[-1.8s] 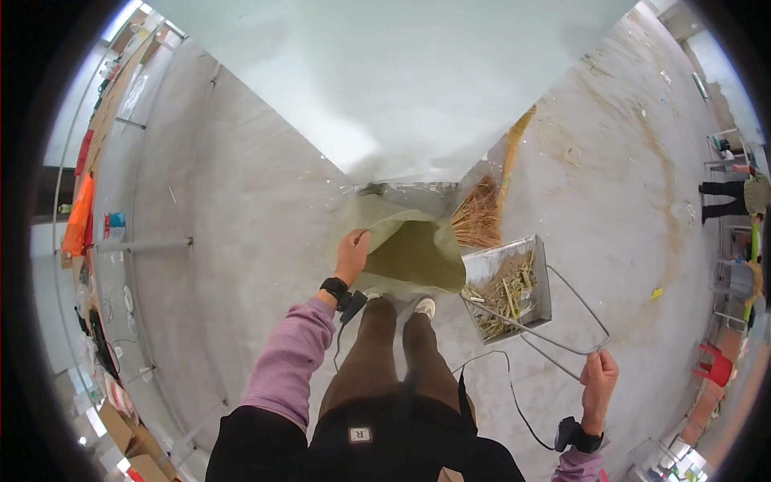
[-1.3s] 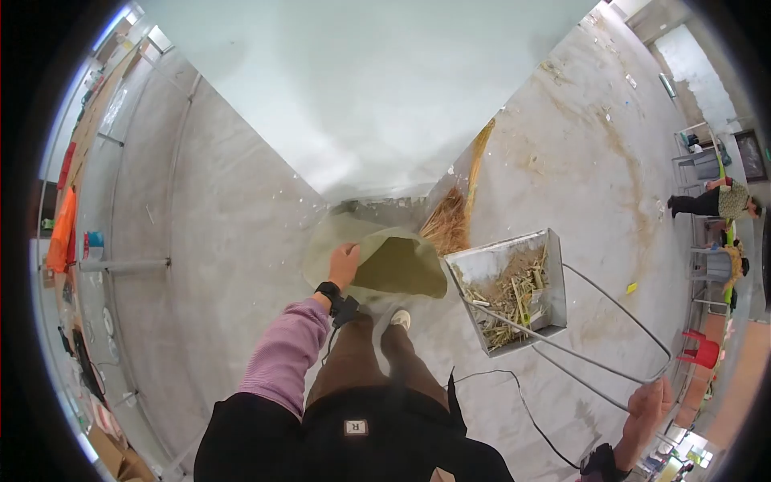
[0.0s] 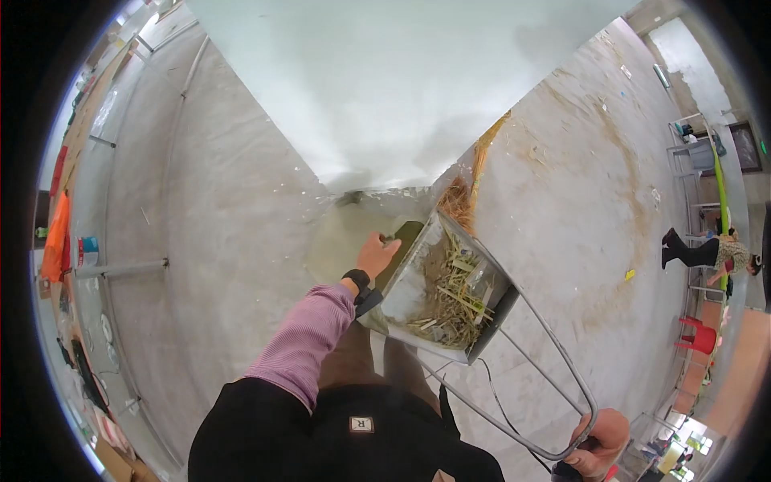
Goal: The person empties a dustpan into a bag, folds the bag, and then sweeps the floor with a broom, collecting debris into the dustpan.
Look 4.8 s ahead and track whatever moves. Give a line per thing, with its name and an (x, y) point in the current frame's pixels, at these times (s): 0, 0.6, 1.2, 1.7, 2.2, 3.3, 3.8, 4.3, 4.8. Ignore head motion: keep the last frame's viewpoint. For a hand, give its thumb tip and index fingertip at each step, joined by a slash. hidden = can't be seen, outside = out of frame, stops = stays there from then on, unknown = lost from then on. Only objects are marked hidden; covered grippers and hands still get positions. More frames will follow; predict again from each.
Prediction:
olive green bag: (355, 241) (369, 231) (377, 274) (383, 276) (379, 281) (364, 273) (350, 295) (318, 303) (306, 305)
metal dustpan with wire handle: (448, 290) (462, 276) (464, 279) (469, 274) (456, 277) (477, 349) outside outside outside
left hand: (393, 243)/(383, 236) (406, 223)/(398, 219) (401, 201)/(396, 202) (415, 208)/(409, 208) (402, 206)/(398, 206) (388, 337)/(384, 335) (381, 367)/(378, 353) (343, 379)/(348, 365) (331, 371)/(338, 358)
right hand: (566, 460)/(576, 435) (584, 456)/(594, 430) (566, 471)/(585, 444) (573, 457)/(591, 427) (576, 453)/(602, 421) (622, 417)/(629, 398) unknown

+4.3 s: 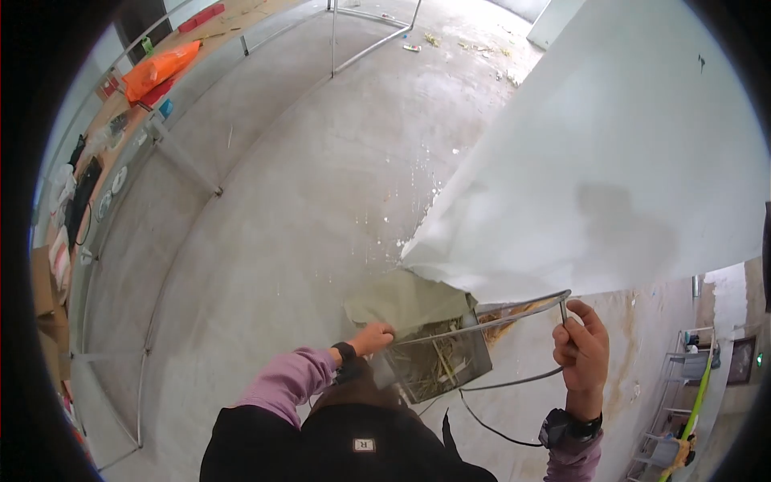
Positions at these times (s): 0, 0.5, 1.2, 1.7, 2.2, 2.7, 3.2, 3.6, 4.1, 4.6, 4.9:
olive green bag: (404, 301) (398, 298) (398, 305) (380, 303) (386, 307) (383, 314) (388, 316) (389, 317) (395, 315) (392, 315) (388, 312)
metal dustpan with wire handle: (440, 357) (440, 360) (437, 357) (422, 338) (416, 353) (418, 357) (417, 370) (421, 368) (432, 363) (431, 361) (422, 356)
left hand: (390, 338)/(392, 336) (389, 331)/(391, 330) (393, 335)/(389, 332) (382, 332)/(380, 330) (380, 334)/(376, 335) (382, 342)/(379, 342) (381, 347)/(377, 347) (388, 349)/(383, 350) (394, 353)/(390, 352) (393, 355)/(394, 357) (395, 343)/(389, 343)
right hand: (572, 320)/(570, 305) (581, 302)/(586, 289) (541, 262)/(537, 248) (510, 280)/(495, 286) (494, 273)/(483, 289) (484, 266)/(475, 282) (486, 277)/(477, 294) (492, 275)/(484, 292) (504, 288)/(494, 305) (493, 300)/(483, 315) (483, 312)/(476, 329)

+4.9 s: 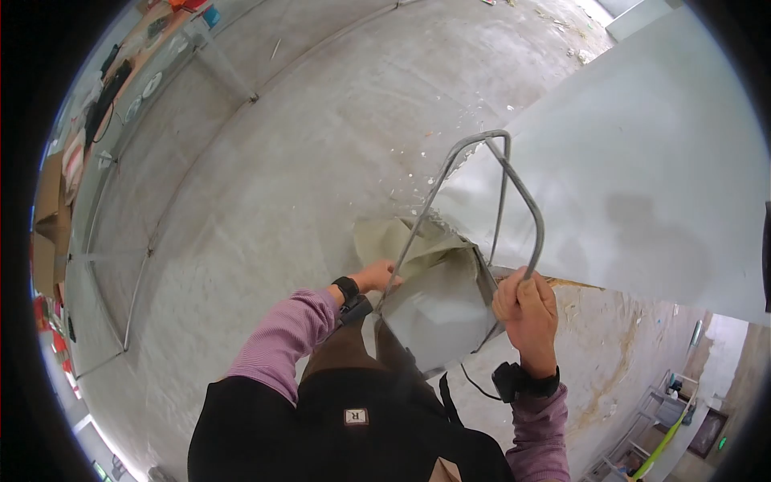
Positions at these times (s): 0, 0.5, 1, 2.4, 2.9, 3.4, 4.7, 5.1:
olive green bag: (404, 247) (405, 247) (408, 246) (385, 256) (379, 244) (388, 254) (406, 246) (400, 245)
metal dustpan with wire handle: (436, 311) (433, 320) (443, 320) (477, 306) (510, 325) (486, 300) (451, 248) (456, 243)
left hand: (402, 284)/(396, 282) (399, 279)/(397, 277) (403, 275)/(401, 273) (330, 239)/(334, 239) (341, 235)/(343, 234) (348, 254)/(350, 252) (385, 286)/(389, 284) (359, 288)/(364, 288)
right hand: (528, 278)/(512, 297) (528, 271)/(515, 297) (525, 267)/(513, 291) (637, 316)/(611, 327) (641, 330)/(619, 340) (572, 296)/(555, 309) (468, 269)/(467, 274) (473, 262)/(470, 261)

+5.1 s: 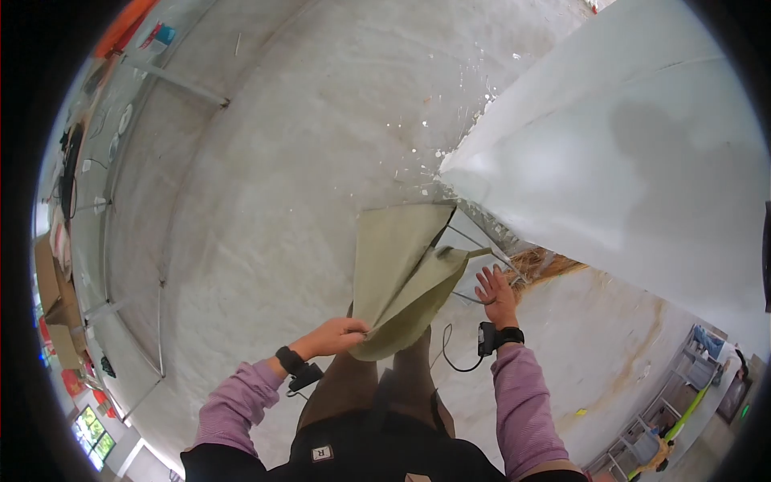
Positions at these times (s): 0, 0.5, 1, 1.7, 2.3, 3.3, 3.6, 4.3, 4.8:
olive green bag: (404, 275) (393, 270) (395, 271) (406, 265) (412, 269) (414, 294) (413, 291) (416, 293) (403, 304)
left hand: (362, 339)/(369, 334) (336, 332)/(343, 327) (344, 344)/(351, 341) (367, 318)/(374, 315) (402, 352)/(413, 349) (390, 377)/(396, 372) (371, 338)/(378, 333) (331, 273)/(338, 264) (388, 291)/(393, 291)
right hand: (497, 272)/(494, 266) (480, 264)/(475, 254) (473, 253)/(473, 244) (469, 259)/(467, 255) (450, 253)/(451, 247) (460, 259)/(474, 253) (470, 268)/(471, 267) (493, 303)/(490, 302) (419, 310)/(417, 306)

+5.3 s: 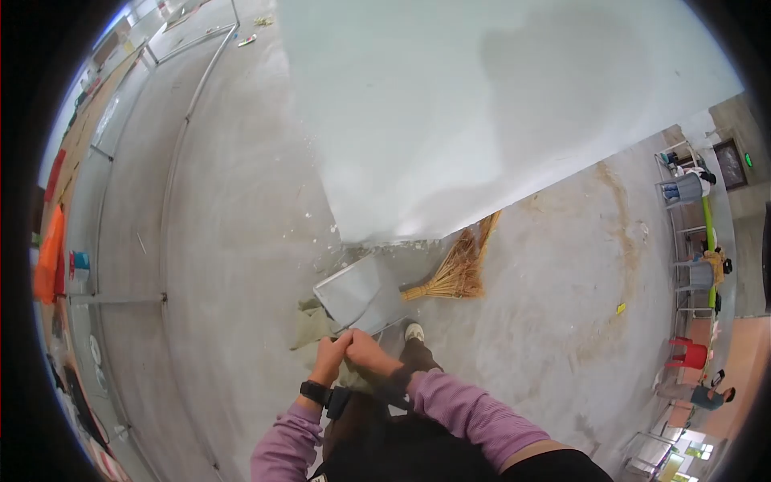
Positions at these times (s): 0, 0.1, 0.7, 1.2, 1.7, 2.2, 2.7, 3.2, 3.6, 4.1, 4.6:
olive green bag: (323, 331) (320, 326) (357, 304) (342, 345) (319, 401) (315, 430) (305, 432) (293, 434) (278, 426) (223, 383) (191, 312)
metal dustpan with wire handle: (359, 296) (360, 294) (393, 287) (366, 293) (323, 340) (323, 370) (304, 372) (286, 380) (277, 378) (250, 339) (207, 294)
yellow straw broom: (488, 231) (488, 231) (488, 231) (488, 231) (495, 224) (495, 269) (422, 312) (298, 273) (263, 271) (277, 174) (252, 174)
left hand: (348, 333)/(348, 342) (351, 327)/(351, 338) (374, 319)/(375, 321) (323, 364)/(317, 356) (295, 417)/(294, 414) (283, 437)/(289, 436) (276, 443)/(282, 440) (278, 449)/(277, 450) (264, 440)/(267, 444) (206, 393)/(212, 396) (167, 318)/(169, 323)
right hand: (345, 347)/(343, 343) (345, 346)/(344, 342) (392, 340)/(387, 337) (534, 199)/(524, 205) (523, 202)/(517, 209) (508, 308)/(507, 313) (445, 367)/(446, 372) (306, 313)/(307, 318) (242, 257)/(240, 259) (251, 133)/(252, 138) (222, 140)/(222, 145)

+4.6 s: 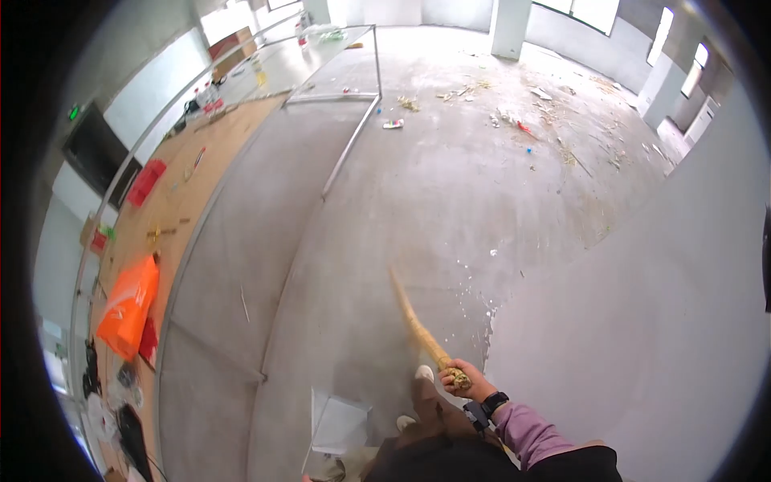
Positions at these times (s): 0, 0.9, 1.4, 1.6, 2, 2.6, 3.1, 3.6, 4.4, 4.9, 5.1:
olive green bag: (346, 465) (319, 378) (325, 334) (326, 317) (323, 273) (376, 203) (387, 198) (384, 199) (384, 208) stops
metal dustpan with wire handle: (340, 423) (347, 332) (341, 307) (346, 293) (355, 259) (416, 202) (425, 208) (420, 214) (417, 230) stops
yellow straw broom: (420, 333) (496, 259) (474, 287) (472, 284) (491, 268) (469, 295) (464, 313) (476, 221) (426, 378) (465, 301) (477, 253)
left hand: (316, 466)/(314, 466) (280, 360)/(283, 366) (294, 276)/(296, 283) (302, 259)/(303, 266) (309, 238)/(307, 244) (373, 173)/(370, 178) (391, 172)/(384, 175) (381, 178)/(380, 178) (385, 184)/(384, 184) (370, 192)/(379, 188) (372, 193)/(375, 191)
right hand: (450, 364)/(448, 367) (487, 313)/(486, 316) (469, 338)/(467, 342) (463, 331)/(462, 336) (489, 292)/(486, 298) (436, 310)/(430, 313) (424, 296)/(442, 290) (460, 226)/(454, 228) (395, 348)/(410, 355) (441, 279)/(434, 279) (458, 249)/(452, 249)

